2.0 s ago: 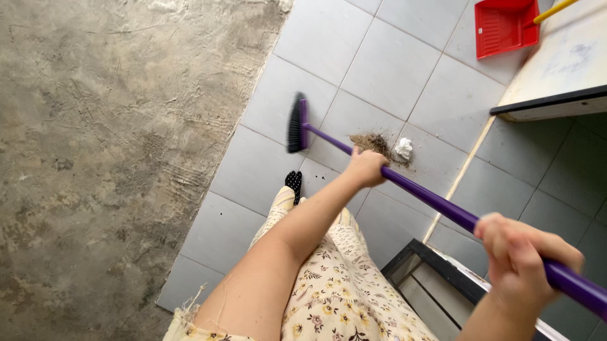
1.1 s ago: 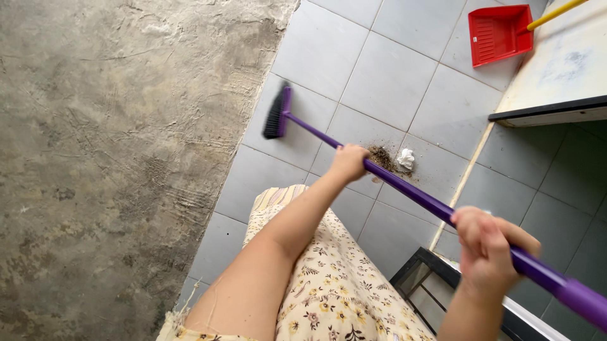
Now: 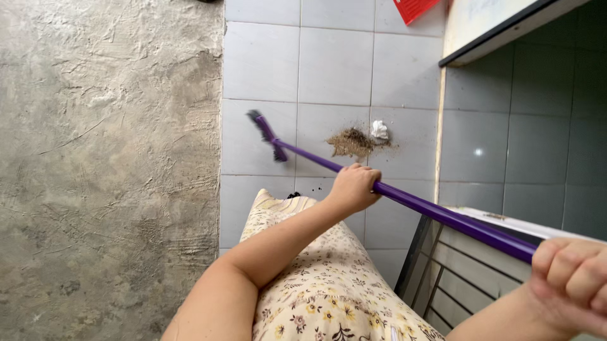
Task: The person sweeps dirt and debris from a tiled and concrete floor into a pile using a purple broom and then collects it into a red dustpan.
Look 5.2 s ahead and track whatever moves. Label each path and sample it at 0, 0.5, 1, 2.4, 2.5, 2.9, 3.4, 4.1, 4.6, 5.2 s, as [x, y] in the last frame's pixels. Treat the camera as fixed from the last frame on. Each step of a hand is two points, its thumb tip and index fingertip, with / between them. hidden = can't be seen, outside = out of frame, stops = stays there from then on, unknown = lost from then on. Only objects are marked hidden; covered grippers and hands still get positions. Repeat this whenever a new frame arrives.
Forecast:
purple broom: [389, 191] [432, 199] [401, 198] [291, 190] [294, 186] [386, 203] [350, 202] [344, 203] [397, 216] [366, 163]
left hand: [385, 191]/[372, 189] [423, 191]/[412, 193] [393, 191]/[382, 191] [278, 176]/[285, 177] [279, 173]/[285, 173] [388, 195]/[388, 193] [340, 194]/[335, 197] [342, 201]/[331, 201] [395, 217]/[386, 208] [354, 155]/[347, 155]
right hand: [566, 264]/[565, 276] [604, 320]/[589, 337] [508, 272]/[516, 291] [377, 232]/[369, 241] [361, 225]/[360, 241] [513, 309]/[508, 329] [483, 275]/[474, 288] [489, 274]/[485, 293] [557, 324]/[538, 338] [472, 271]/[469, 268]

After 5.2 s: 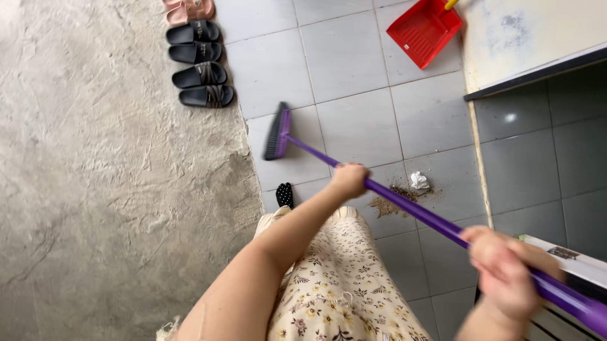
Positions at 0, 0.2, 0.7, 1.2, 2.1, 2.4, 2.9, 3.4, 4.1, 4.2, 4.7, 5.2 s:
purple broom: [377, 188] [418, 185] [393, 191] [421, 190] [446, 220] [445, 224] [439, 182] [468, 233] [487, 295] [491, 307] [475, 269] [507, 318]
left hand: [369, 186]/[363, 187] [413, 187]/[406, 183] [377, 188]/[370, 189] [400, 186]/[392, 183] [425, 217]/[410, 211] [424, 218]/[415, 215] [405, 168]/[406, 163] [439, 220]/[446, 220] [451, 267]/[455, 270] [455, 278]/[456, 280] [456, 249]/[465, 237] [484, 288]/[487, 286]
right hand: [504, 260]/[499, 257] [587, 284]/[580, 289] [545, 280]/[536, 299] [589, 294]/[565, 308] outside outside [561, 308]/[537, 315] outside outside outside [480, 338]/[464, 334] outside

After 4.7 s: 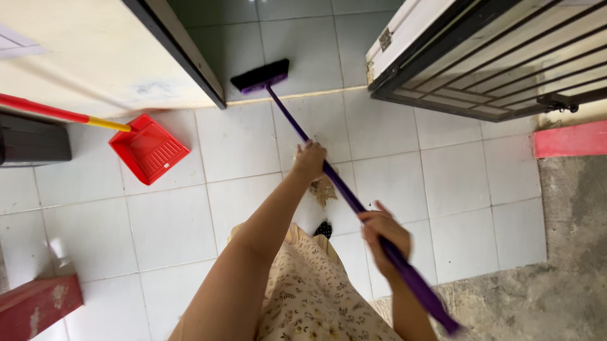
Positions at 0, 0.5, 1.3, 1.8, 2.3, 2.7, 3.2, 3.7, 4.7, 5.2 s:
purple broom: [334, 177] [381, 161] [390, 178] [393, 179] [412, 184] [377, 192] [382, 186] [387, 191] [354, 178] [344, 177]
left hand: [333, 169]/[324, 157] [371, 152]/[368, 149] [391, 171]/[377, 166] [386, 177]/[373, 175] [395, 182]/[389, 181] [370, 188]/[362, 188] [371, 177]/[367, 175] [382, 180]/[375, 179] [345, 169]/[340, 170] [337, 171]/[332, 173]
right hand: [369, 224]/[367, 234] [430, 214]/[422, 226] [431, 244]/[430, 260] [450, 253]/[439, 271] [481, 263]/[468, 280] [431, 262]/[430, 280] [457, 238]/[454, 261] [450, 250]/[447, 270] [416, 221]/[422, 242] [417, 222]/[427, 240]

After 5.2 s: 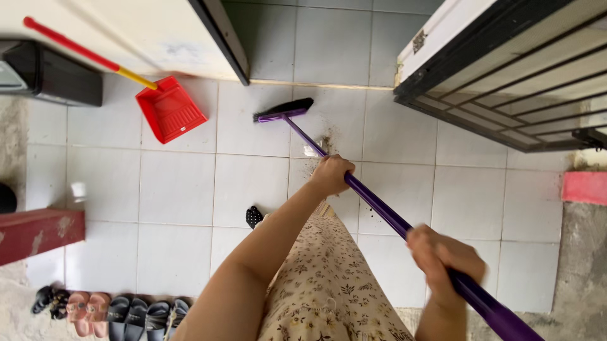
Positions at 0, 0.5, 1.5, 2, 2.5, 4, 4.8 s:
purple broom: [358, 188] [317, 179] [353, 178] [399, 194] [397, 210] [366, 190] [316, 202]
left hand: [351, 179]/[346, 181] [314, 158]/[308, 162] [347, 172]/[339, 173] [385, 189]/[375, 190] [380, 205]/[378, 206] [370, 183]/[361, 183] [317, 192]/[308, 192]
right hand: [427, 251]/[434, 271] [372, 217]/[374, 224] [458, 233]/[453, 252] [524, 287]/[504, 312] [515, 312]/[502, 334] [413, 272]/[415, 293] [376, 259]/[374, 272]

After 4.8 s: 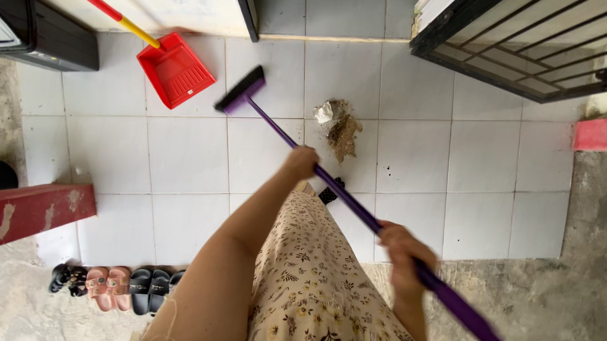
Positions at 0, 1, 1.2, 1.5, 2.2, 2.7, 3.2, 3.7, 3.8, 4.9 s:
purple broom: [328, 180] [410, 182] [427, 175] [355, 168] [383, 192] [405, 169] [362, 180] [305, 164] [290, 157] [196, 90]
left hand: [326, 167]/[317, 168] [403, 181]/[394, 185] [414, 174]/[406, 174] [352, 164]/[341, 156] [385, 192]/[373, 193] [404, 174]/[392, 169] [359, 185]/[355, 178] [296, 167]/[292, 147] [285, 164]/[278, 150] [173, 89]/[170, 78]
right hand: [398, 242]/[395, 254] [587, 236]/[591, 259] outside [459, 205]/[456, 227] [576, 239]/[568, 265] [432, 207]/[437, 194] [371, 187]/[360, 174] [292, 165]/[286, 138] [273, 164]/[265, 136] [200, 95]/[205, 88]

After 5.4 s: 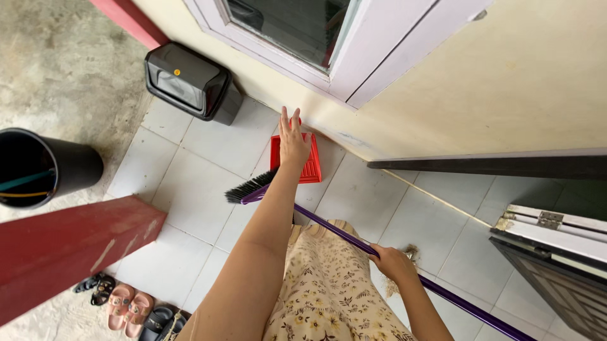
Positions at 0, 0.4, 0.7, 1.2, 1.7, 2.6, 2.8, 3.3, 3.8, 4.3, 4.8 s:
purple broom: [355, 241] [369, 237] [379, 254] [420, 309] [399, 299] [411, 282] [416, 324] [488, 296] outside [456, 336] [463, 326]
red long-handled dustpan: [301, 155] [305, 150] [305, 150] [290, 171] [303, 186] [300, 204] [310, 233] [317, 246] [326, 256] [318, 276] [325, 289]
left hand: [309, 138]/[297, 113] [311, 141]/[306, 134] [299, 142]/[295, 140] [268, 193]/[266, 195] [245, 246]/[239, 248] [301, 286]/[296, 279] [303, 303]/[302, 305] [323, 338]/[322, 339] outside outside outside
right hand: [367, 258]/[370, 248] [383, 257]/[386, 249] [394, 277]/[397, 268] [430, 335]/[434, 327] [397, 313]/[404, 295] [409, 294]/[418, 277] outside/[425, 325] [486, 306]/[491, 296] outside outside/[462, 329] outside/[467, 322]

